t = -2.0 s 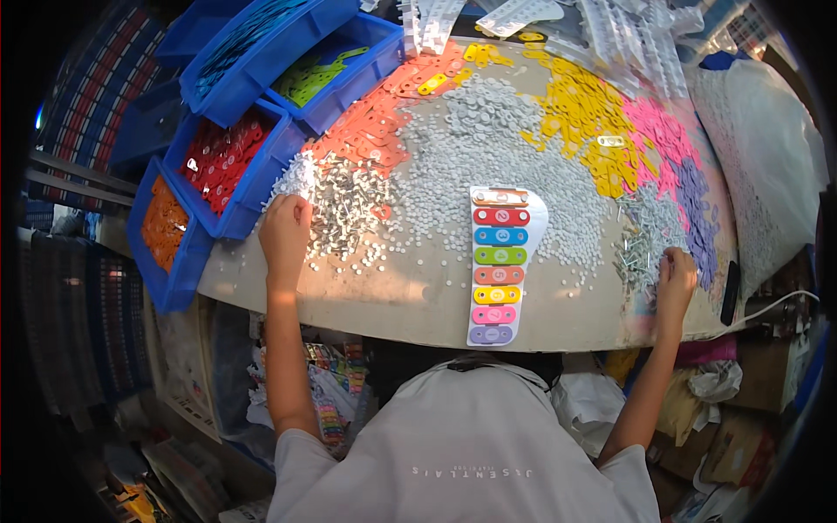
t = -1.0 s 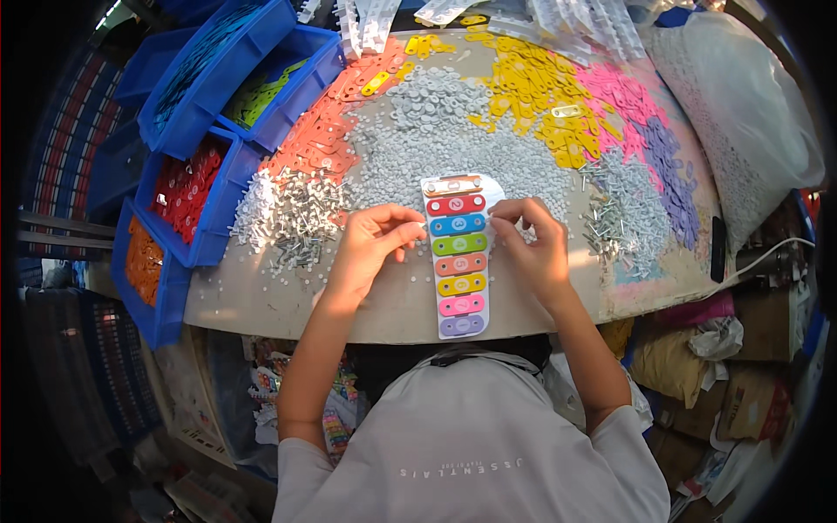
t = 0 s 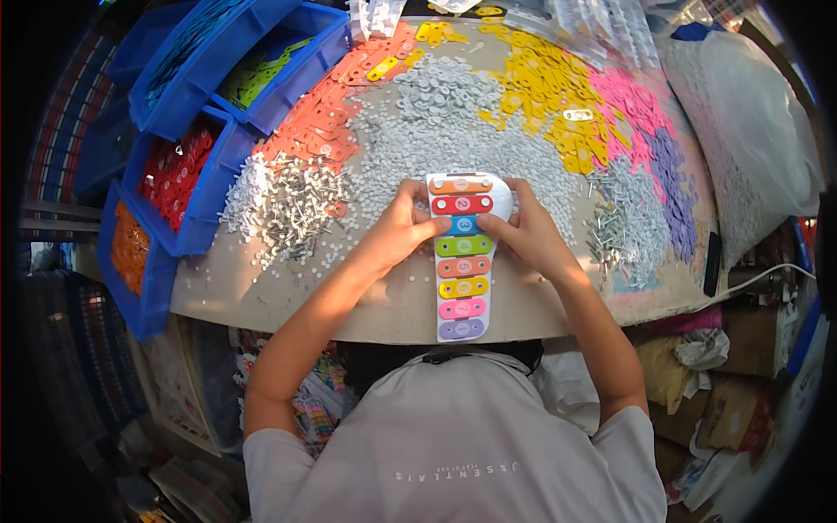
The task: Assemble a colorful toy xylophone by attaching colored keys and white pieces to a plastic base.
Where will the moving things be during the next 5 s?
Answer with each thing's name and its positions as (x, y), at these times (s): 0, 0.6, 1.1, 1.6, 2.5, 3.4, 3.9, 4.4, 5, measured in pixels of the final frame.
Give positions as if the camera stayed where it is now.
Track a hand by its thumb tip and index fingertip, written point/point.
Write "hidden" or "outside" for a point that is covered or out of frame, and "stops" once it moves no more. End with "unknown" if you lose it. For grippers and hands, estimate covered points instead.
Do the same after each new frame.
small white plastic pin: hidden hidden hidden (294, 226) (445, 244) stops
small white plastic pin: hidden hidden hidden (648, 233) (494, 246) (483, 245) stops
left hand: (450, 218)/(434, 197) (413, 211)/(405, 192) (266, 212)/(265, 209) (289, 225)/(297, 221) (441, 245)/(441, 245) (457, 242)/(437, 205) (459, 239)/(440, 206) (461, 233)/(448, 223) (266, 164)/(265, 161)
right hand: (477, 219)/(499, 189) (542, 203)/(565, 172) (646, 236)/(649, 231) (647, 238)/(649, 233) (502, 246)/(498, 243) (483, 240)/(484, 243) (488, 234)/(488, 236) (487, 231)/(488, 235) (638, 242)/(640, 234)

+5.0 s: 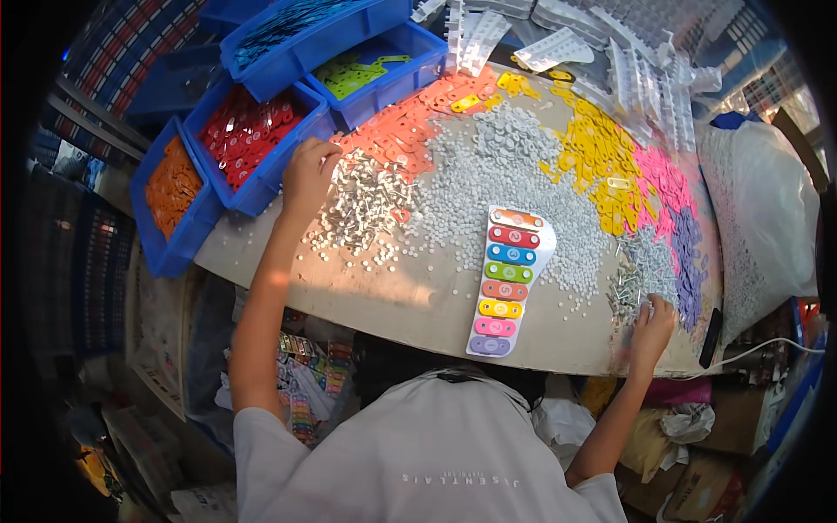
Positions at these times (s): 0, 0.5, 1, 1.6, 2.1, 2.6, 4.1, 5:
small white plastic pin: hidden hidden (386, 169) (489, 286) stops
small white plastic pin: hidden (656, 303) (589, 285) (527, 290) stops
small white plastic pin: hidden hidden hidden hidden hidden hidden (319, 186) (484, 307)
small white plastic pin: hidden hidden hidden hidden hidden hidden (651, 297) (523, 310)
left hand: (339, 156)/(338, 153) (337, 161)/(334, 159) (377, 185)/(380, 175) (485, 289)/(485, 288) (495, 286)/(476, 261) (512, 292)/(511, 265) (320, 194)/(316, 189) (472, 317)/(477, 312)
right hand: (648, 304)/(651, 297) (656, 301)/(657, 305) (593, 294)/(589, 283) (522, 295)/(534, 293) (523, 292)/(534, 296) (514, 292)/(516, 312) (649, 297)/(650, 302) (522, 327)/(528, 321)

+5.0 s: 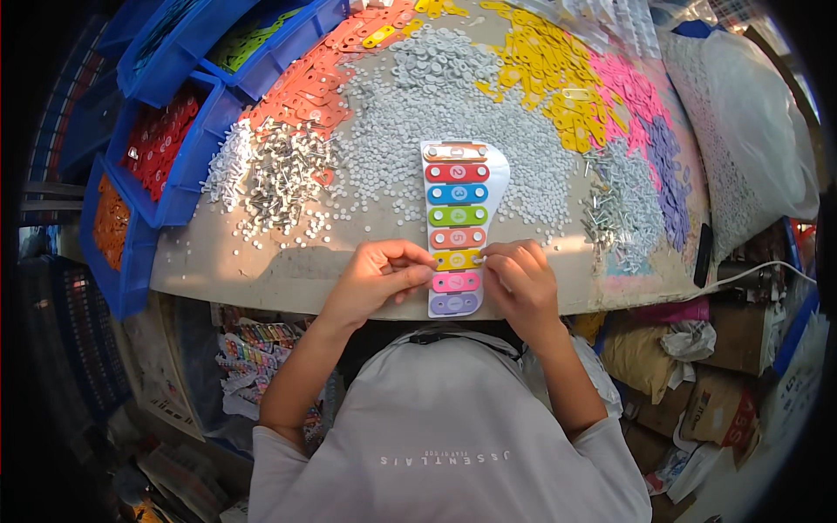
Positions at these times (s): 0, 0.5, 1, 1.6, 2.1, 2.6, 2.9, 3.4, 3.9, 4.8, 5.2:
small white plastic pin: hidden hidden hidden hidden hidden hidden (227, 205) (434, 282) (441, 285) stops
small white plastic pin: hidden hidden hidden hidden hidden hidden (648, 221) (488, 279) (476, 282) stops
left hand: (426, 273)/(432, 265) (434, 264)/(436, 260) (445, 257)/(421, 213) (450, 261)/(433, 209) (412, 248)/(403, 209) (226, 208)/(224, 204) (230, 210)/(228, 207) (423, 290)/(429, 283) (441, 288)/(428, 253) (442, 280)/(436, 250) (248, 166)/(248, 162)
right hand: (487, 273)/(492, 266) (480, 271)/(486, 261) (474, 258)/(486, 263) (472, 258)/(476, 258) (566, 231)/(571, 219) (640, 230)/(641, 221) (646, 225)/(648, 219) (497, 280)/(504, 265) (480, 283)/(490, 270) (509, 264)/(510, 268) (631, 232)/(634, 219)

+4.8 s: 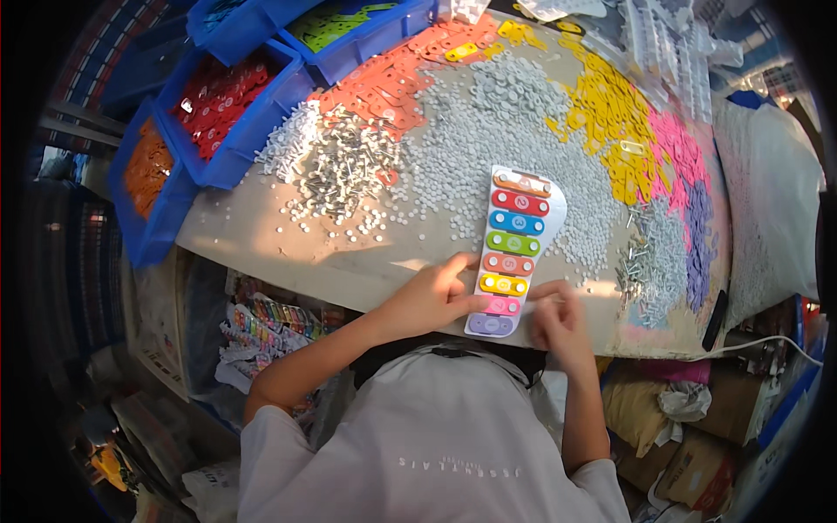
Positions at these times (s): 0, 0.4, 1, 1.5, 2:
small white plastic pin: hidden hidden (304, 134) (330, 162) (469, 322)
small white plastic pin: hidden hidden (668, 282) (539, 300) (507, 324)
left hand: (481, 300)/(479, 270) (309, 148)/(309, 144) (306, 140)/(302, 140) (332, 169)/(331, 170) (460, 328)/(467, 322)
right hand: (544, 297)/(543, 300) (655, 286)/(660, 275) (666, 283)/(668, 284) (538, 308)/(546, 306) (505, 331)/(513, 326)

